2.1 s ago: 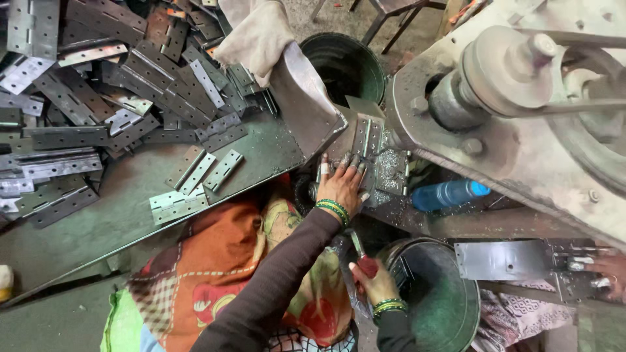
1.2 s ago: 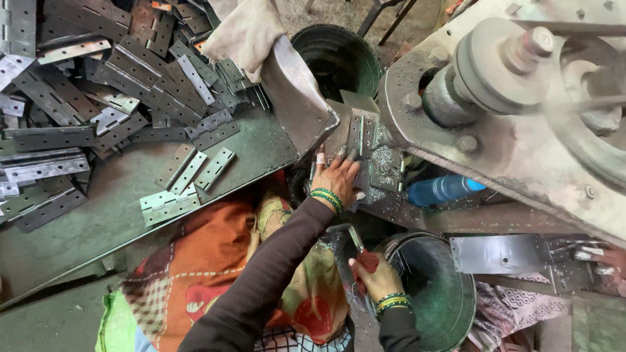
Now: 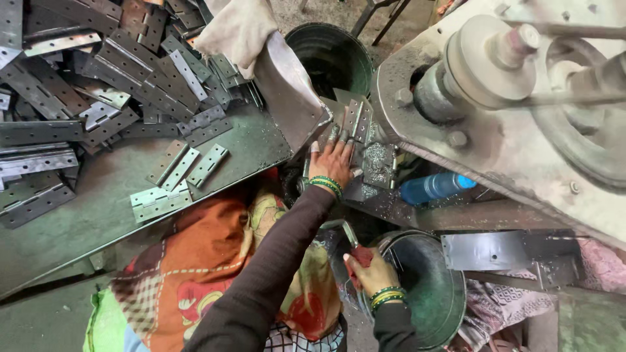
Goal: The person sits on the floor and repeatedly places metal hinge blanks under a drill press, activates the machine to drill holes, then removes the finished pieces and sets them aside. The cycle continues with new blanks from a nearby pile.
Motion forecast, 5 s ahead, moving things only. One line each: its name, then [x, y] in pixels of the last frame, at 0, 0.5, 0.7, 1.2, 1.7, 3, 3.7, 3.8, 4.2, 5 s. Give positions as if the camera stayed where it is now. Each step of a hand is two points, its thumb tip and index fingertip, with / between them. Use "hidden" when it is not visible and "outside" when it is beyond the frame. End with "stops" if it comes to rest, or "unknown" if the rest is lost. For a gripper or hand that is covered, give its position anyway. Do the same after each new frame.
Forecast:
metal feed lever with red grip: [359, 252] [361, 250] [352, 256] [358, 255] [361, 253] [349, 257] [347, 259] [350, 257] [362, 251] [359, 252]
steel butt hinge: [356, 123] [356, 123] [356, 121] [356, 119] [355, 119] [355, 131] [355, 133] [355, 130] [335, 191] [341, 175]
left hand: [354, 171]/[350, 139] [346, 175]/[348, 156] [353, 174]/[350, 150] [347, 179]/[347, 152] [344, 177]/[346, 157] [349, 149]/[352, 130] [352, 153]/[354, 133] [355, 150]/[356, 126] [341, 210]/[346, 183] [348, 202]/[350, 177]
right hand: [346, 256]/[363, 252] [350, 259]/[367, 260] [339, 254]/[354, 254] [345, 259]/[360, 255] [347, 260]/[365, 260] [337, 256]/[350, 255] [333, 260]/[345, 259] [338, 260]/[348, 257] [348, 257]/[368, 259] [349, 254]/[355, 255]

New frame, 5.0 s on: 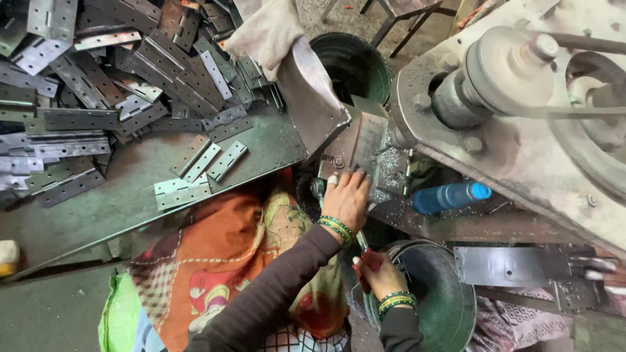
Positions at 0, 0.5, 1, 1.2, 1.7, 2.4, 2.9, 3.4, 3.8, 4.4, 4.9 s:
steel butt hinge: [355, 177] [359, 164] [359, 166] [358, 164] [363, 156] [364, 153] [365, 152] [367, 145] stops
left hand: [360, 205]/[364, 180] [363, 191]/[360, 169] [358, 194]/[359, 170] [354, 188]/[356, 169] [359, 183]/[362, 167] [361, 180]/[364, 164] [359, 181]/[360, 168] [359, 171]/[362, 157] [360, 176]/[361, 159] stops
right hand: [359, 257]/[364, 259] [349, 260]/[367, 258] [357, 262]/[376, 260] [345, 263]/[361, 260] [349, 262]/[366, 262] [348, 259]/[360, 258] [344, 264]/[361, 263] [349, 258]/[365, 256] [360, 260]/[379, 260] [361, 260]/[384, 257] [351, 260]/[360, 271]

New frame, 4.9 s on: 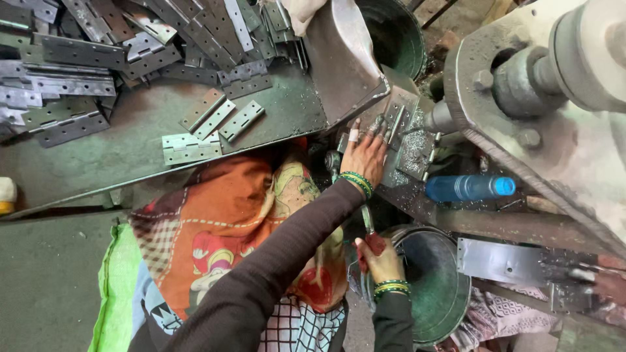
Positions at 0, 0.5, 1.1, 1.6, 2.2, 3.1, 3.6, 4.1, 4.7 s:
steel butt hinge: [208, 113] [208, 113] [208, 113] [208, 113] [208, 113] [219, 105] [219, 103] [214, 108] [368, 150]
left hand: [378, 158]/[383, 138] [379, 157]/[382, 139] [376, 160]/[379, 137] [387, 150]/[390, 134] [379, 164]/[383, 143] [219, 119]/[212, 100] [213, 108]/[209, 94] [206, 119]/[196, 104] [367, 159]/[355, 146]
right hand: [358, 239]/[364, 250] [351, 239]/[367, 239] [348, 237]/[363, 238] [347, 241]/[362, 240] [360, 240]/[378, 240] [357, 242]/[372, 247] stops

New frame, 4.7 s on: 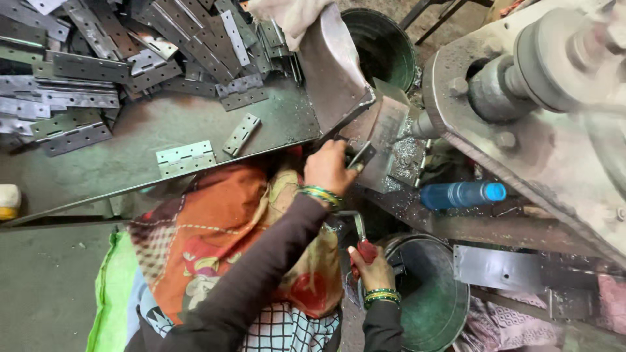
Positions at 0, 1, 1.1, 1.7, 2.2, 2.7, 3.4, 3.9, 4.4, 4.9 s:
steel butt hinge: [359, 156] [371, 150] [375, 146] [380, 133] [383, 129] [388, 122] [380, 185] [369, 158] [374, 148] [372, 150]
left hand: [358, 165]/[346, 153] [366, 177]/[370, 163] [368, 174]/[370, 162] [371, 162]/[375, 146] [373, 152]/[378, 136] [378, 139]/[386, 119] [372, 190]/[384, 178] [367, 189]/[373, 164] [371, 176]/[374, 153] [370, 183]/[372, 162]
right hand: [351, 250]/[369, 250] [352, 246]/[362, 244] [362, 250]/[378, 252] [363, 249]/[381, 250] [354, 245]/[358, 257] [347, 249]/[360, 247] [357, 246]/[378, 245] [357, 246]/[370, 245] stops

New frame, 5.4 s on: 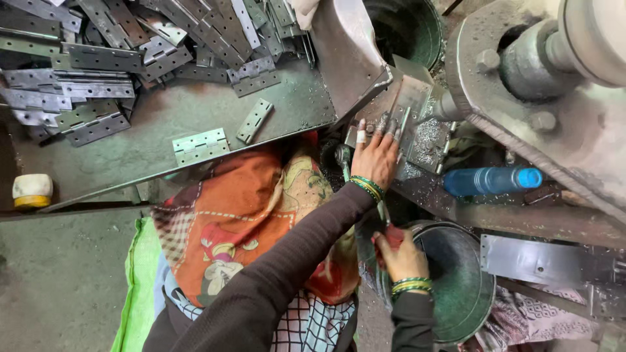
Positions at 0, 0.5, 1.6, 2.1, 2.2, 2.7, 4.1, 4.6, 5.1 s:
metal feed lever with red grip: [391, 233] [392, 230] [387, 234] [379, 236] [387, 234] [389, 228] [382, 235] [384, 234] [378, 235]
steel butt hinge: [399, 123] [401, 114] [407, 105] [407, 107] [408, 105] hidden hidden hidden hidden
steel butt hinge: [201, 147] [201, 147] [201, 147] [201, 147] [201, 147] [201, 147] [324, 142] [395, 149] [392, 136]
left hand: [388, 156]/[393, 137] [390, 148]/[393, 131] [393, 145]/[394, 127] [390, 152]/[395, 134] [395, 146]/[398, 124] [282, 155]/[282, 140] [314, 158]/[325, 143] [381, 168]/[388, 151] [389, 163]/[392, 146]
right hand: [378, 238]/[397, 237] [380, 238]/[401, 237] [373, 238]/[388, 241] [364, 234]/[379, 233] [371, 238]/[383, 238] [373, 231]/[377, 240] [366, 237]/[382, 240] [366, 235]/[384, 231] [364, 234]/[381, 233]

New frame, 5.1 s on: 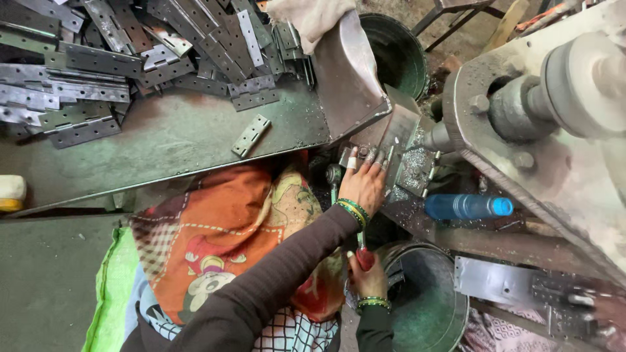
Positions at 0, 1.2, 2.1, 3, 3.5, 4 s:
metal feed lever with red grip: [363, 254] [362, 255] [371, 255] [361, 254] [376, 252] [374, 254]
steel butt hinge: [383, 160] [390, 148] [393, 140] [398, 129] [383, 190] [382, 169]
left hand: [379, 185]/[382, 169] [379, 173]/[384, 159] [382, 162]/[387, 150] [387, 149]/[392, 135] [366, 202]/[377, 188] [391, 206]/[401, 188]
right hand: [350, 253]/[365, 252] [347, 252]/[362, 252] [359, 257]/[374, 257] [349, 256]/[361, 256] [363, 255]/[376, 260] [363, 255]/[376, 252]

